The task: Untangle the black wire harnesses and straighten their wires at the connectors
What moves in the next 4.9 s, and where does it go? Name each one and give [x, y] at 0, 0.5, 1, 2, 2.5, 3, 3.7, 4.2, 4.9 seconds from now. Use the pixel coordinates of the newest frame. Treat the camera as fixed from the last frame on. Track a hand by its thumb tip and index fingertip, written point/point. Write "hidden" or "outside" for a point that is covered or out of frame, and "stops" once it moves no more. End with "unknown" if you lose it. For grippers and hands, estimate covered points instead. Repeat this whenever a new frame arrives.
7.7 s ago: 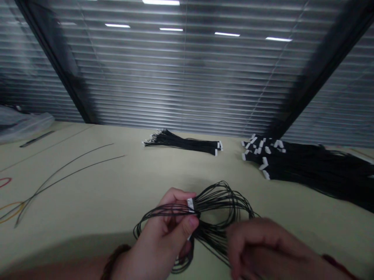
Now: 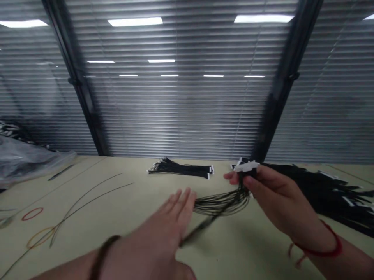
black wire harness with white connectors: [228, 202] [293, 196] [334, 192] hidden hidden hidden hidden hidden hidden
black wire harness with white connectors: hidden hidden [184, 168] [175, 47] [300, 128] [271, 149] [269, 136] [234, 144] [231, 142]
left hand: [186, 264]/[192, 196] [272, 275]/[257, 256] [204, 176]/[205, 171] [187, 46]/[188, 51] [230, 181]/[228, 150] [229, 194]/[227, 176] [161, 133]/[157, 134] [189, 156]/[197, 156] [183, 144]/[185, 142]

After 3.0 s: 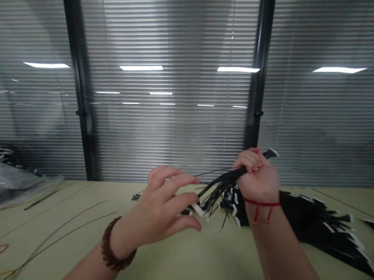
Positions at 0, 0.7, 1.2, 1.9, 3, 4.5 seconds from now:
black wire harness with white connectors: [237, 176] [228, 166] [207, 171] [204, 170] [195, 174] [172, 204]
left hand: [198, 218]/[196, 200] [145, 163]/[142, 164] [171, 182]/[179, 182] [165, 171]/[167, 170] [175, 178]/[174, 192] [177, 177]/[174, 184]
right hand: [257, 143]/[260, 152] [223, 157]/[220, 162] [192, 168]/[192, 176] [192, 172]/[196, 179] [185, 169]/[185, 178] [176, 184]/[180, 190]

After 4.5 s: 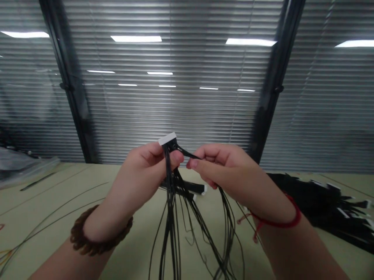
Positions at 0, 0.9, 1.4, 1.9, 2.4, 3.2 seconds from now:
black wire harness with white connectors: [180, 191] [183, 190] [183, 181] [191, 178] [191, 179] [204, 182]
left hand: [185, 156]/[181, 165] [184, 157]/[184, 173] [184, 151]/[193, 143] [183, 157]/[186, 147] [182, 154]/[166, 144] [174, 163]/[179, 165]
right hand: [185, 165]/[190, 173] [181, 170]/[184, 173] [177, 169]/[177, 165] [181, 164]/[182, 167] [175, 172]/[174, 176] [192, 157]/[192, 168]

